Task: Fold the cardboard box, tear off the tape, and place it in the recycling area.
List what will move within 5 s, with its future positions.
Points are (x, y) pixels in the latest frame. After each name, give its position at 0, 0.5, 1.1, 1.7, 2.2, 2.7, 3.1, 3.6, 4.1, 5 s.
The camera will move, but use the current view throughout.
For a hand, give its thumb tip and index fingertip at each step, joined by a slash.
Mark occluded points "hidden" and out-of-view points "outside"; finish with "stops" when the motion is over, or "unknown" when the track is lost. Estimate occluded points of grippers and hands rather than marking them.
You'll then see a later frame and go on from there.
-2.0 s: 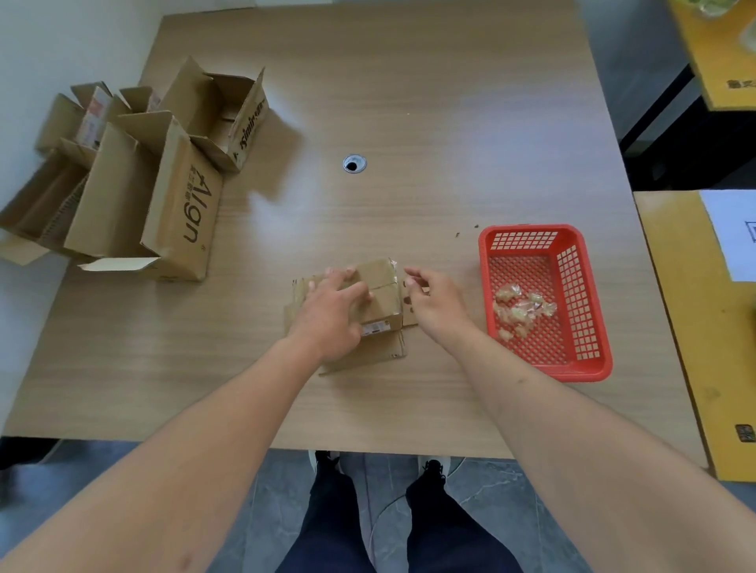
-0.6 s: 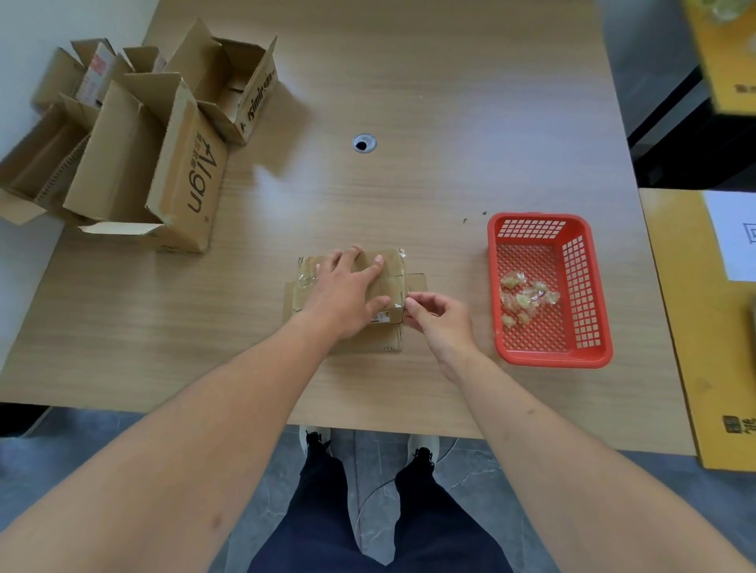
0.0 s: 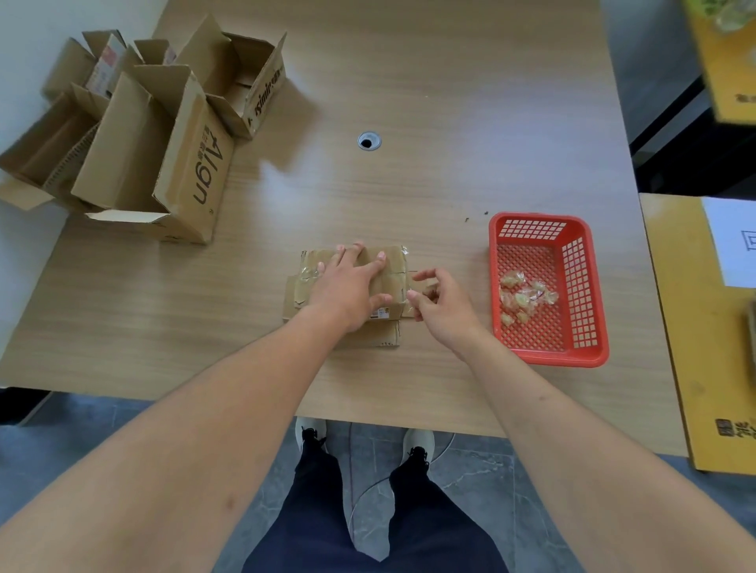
scrap of clear tape: (404, 256) (404, 256) (404, 256) (403, 268) (407, 273) (403, 267) (401, 270) (416, 264) (404, 260) (404, 245)
left hand: (391, 294)/(382, 252) (390, 297)/(383, 255) (389, 297)/(384, 254) (390, 297)/(384, 255) (389, 295)/(395, 260) stops
right hand: (409, 294)/(414, 284) (417, 288)/(411, 284) (401, 297)/(401, 279) (407, 274)/(411, 275) (415, 273)/(420, 276) (405, 269)/(404, 274) (401, 275)/(403, 265) (423, 267)/(422, 268) (402, 274)/(404, 274) (416, 240)/(409, 239)

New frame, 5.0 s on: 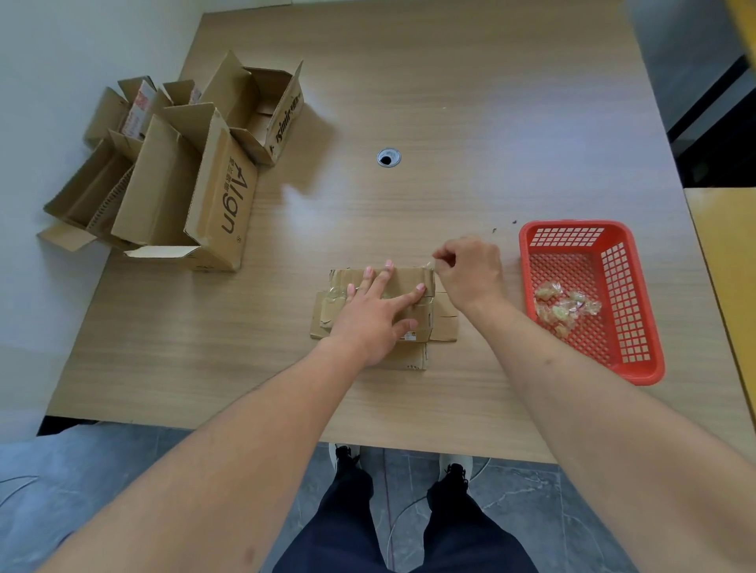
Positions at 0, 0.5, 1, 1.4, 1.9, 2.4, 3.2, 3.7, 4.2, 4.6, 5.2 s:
small brown cardboard box: (382, 311) (381, 310) (386, 306) (394, 307) (412, 306) (415, 309) (411, 293) stops
red plastic basket: (589, 300) (589, 300) (589, 300) (589, 300) (589, 300) (589, 300) (589, 300) (589, 300) (589, 300) (589, 300) (607, 304)
scrap of clear tape: (431, 263) (426, 272) (446, 260) (464, 256) (548, 298) hidden hidden hidden hidden hidden hidden
left hand: (414, 319)/(420, 284) (414, 322)/(421, 282) (415, 322)/(415, 272) (430, 317)/(425, 270) (448, 308)/(437, 265) (452, 313)/(441, 268) (446, 302)/(440, 260) stops
right hand: (443, 258)/(436, 256) (428, 271)/(425, 267) (447, 260)/(448, 247) (461, 261)/(467, 251) (544, 297)/(544, 295) (497, 285)/(492, 289) (495, 297)/(478, 301) (541, 262)/(540, 271) (553, 312)/(542, 304) (578, 310)/(567, 303) (584, 309)/(601, 285)

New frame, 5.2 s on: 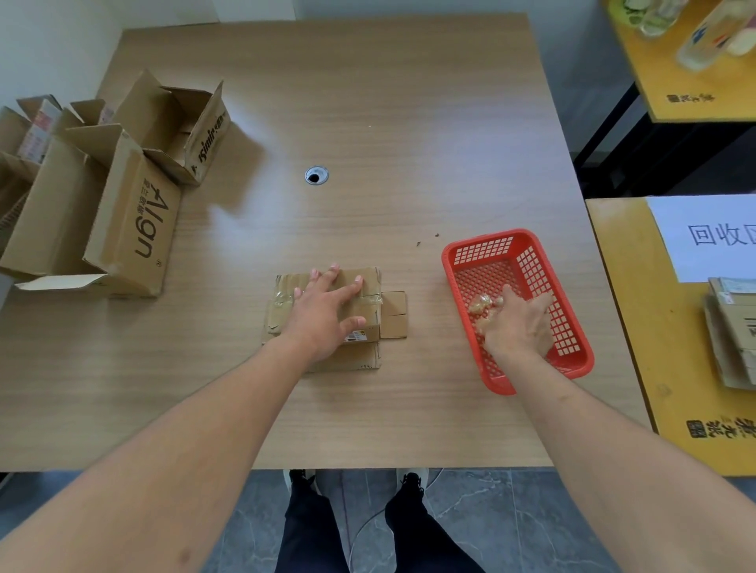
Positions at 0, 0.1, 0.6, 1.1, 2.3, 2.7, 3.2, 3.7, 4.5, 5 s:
small brown cardboard box: (331, 313) (331, 313) (328, 314) (329, 315) (321, 333) (317, 334) (304, 357) (327, 345) (332, 334) (333, 334)
left hand: (362, 317)/(359, 276) (363, 317)/(359, 276) (362, 318)/(358, 276) (361, 321)/(361, 278) (363, 334)/(367, 283) (364, 329)/(368, 283) (334, 345)/(337, 292) (344, 309)/(323, 268) (341, 335)/(322, 280) (334, 340)/(320, 279)
right hand: (495, 316)/(509, 293) (485, 297)/(490, 274) (378, 302)/(372, 298) (385, 305)/(377, 298) (379, 310)/(379, 298) (369, 315)/(363, 312) (341, 325)/(349, 313) (351, 296)/(345, 295) (334, 292)/(334, 293) (327, 304)/(337, 297)

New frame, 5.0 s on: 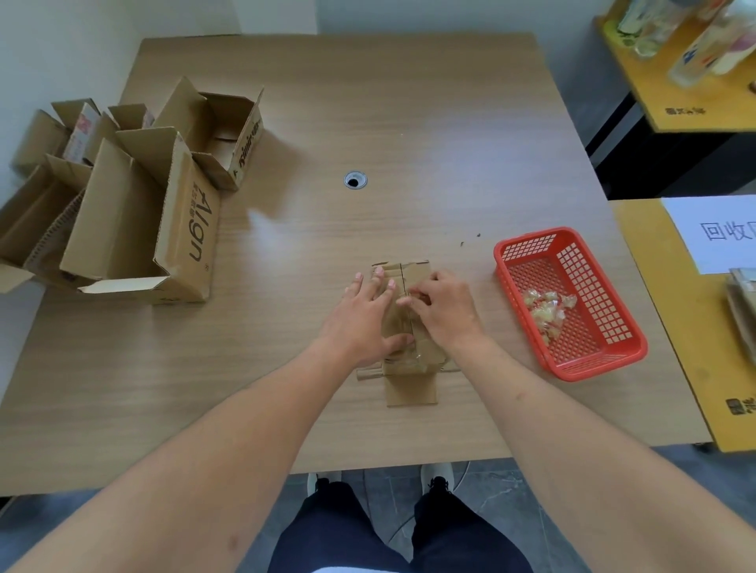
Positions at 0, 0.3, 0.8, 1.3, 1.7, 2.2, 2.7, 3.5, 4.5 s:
left hand: (413, 334)/(391, 276) (415, 335)/(393, 277) (415, 335)/(395, 278) (415, 336)/(394, 279) (415, 335)/(394, 279) (415, 335)/(393, 279) (417, 349)/(398, 280) (417, 353)/(397, 280) (412, 353)/(397, 282)
right hand: (400, 299)/(407, 293) (411, 293)/(397, 286) (414, 302)/(423, 300) (416, 308)/(414, 314) (405, 303)/(408, 296) (409, 305)/(406, 306) (405, 318)/(408, 304) (414, 312)/(409, 312) (409, 324)/(409, 311)

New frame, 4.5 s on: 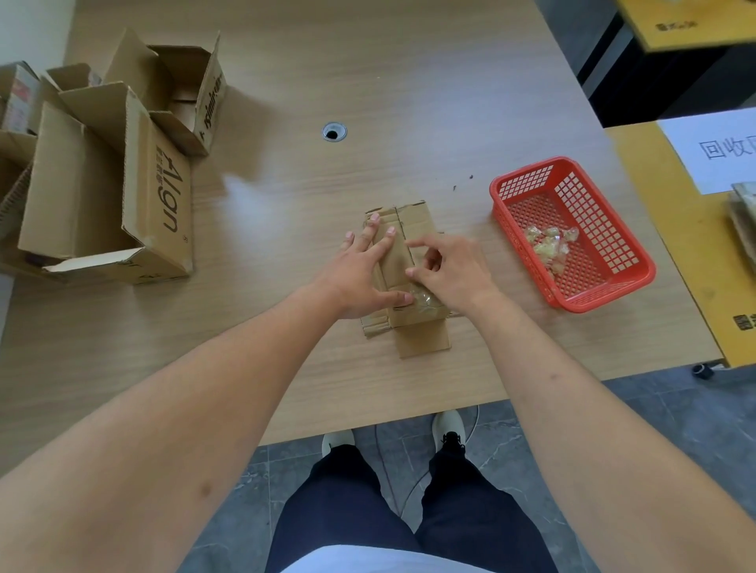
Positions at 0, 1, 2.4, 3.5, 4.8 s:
small brown cardboard box: (405, 274) (407, 276) (411, 263) (431, 252) (426, 249)
strip of clear tape: (422, 294) (423, 295) (439, 278) (550, 229) hidden
left hand: (414, 299)/(391, 228) (414, 309)/(393, 230) (423, 307)/(436, 252) (473, 275)/(455, 222) (449, 270)/(382, 208)
right hand: (408, 270)/(407, 256) (420, 290)/(419, 276) (439, 291)/(438, 273) (548, 224)/(552, 220) (478, 253)/(467, 233)

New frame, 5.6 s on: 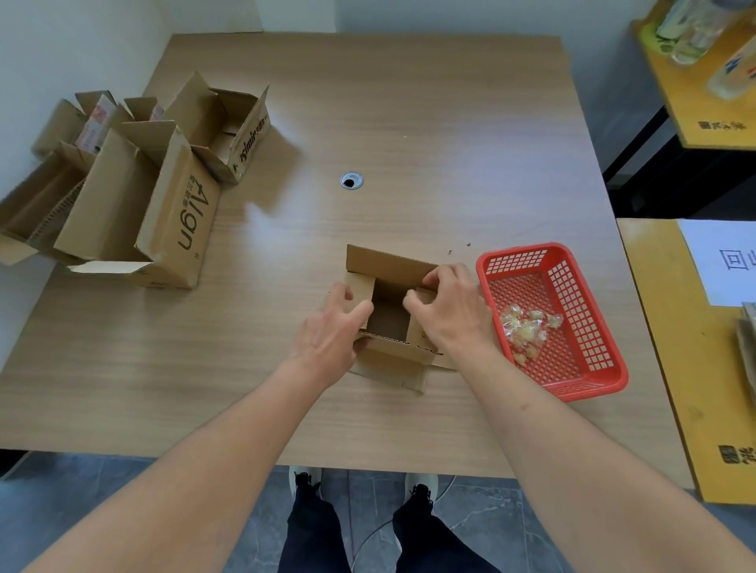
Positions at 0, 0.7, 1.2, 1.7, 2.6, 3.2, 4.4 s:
small brown cardboard box: (393, 314) (374, 307) (371, 326) (365, 332) (366, 330) (357, 313) outside
left hand: (362, 338)/(359, 319) (331, 291)/(303, 277) (338, 328)/(327, 295) (342, 335)/(345, 306) (338, 353)/(323, 320) (328, 351)/(289, 292) outside
right hand: (412, 290)/(426, 285) (431, 262)/(445, 260) (411, 312)/(422, 289) (373, 336)/(380, 306) (365, 358)/(408, 312) (396, 358)/(420, 302) outside

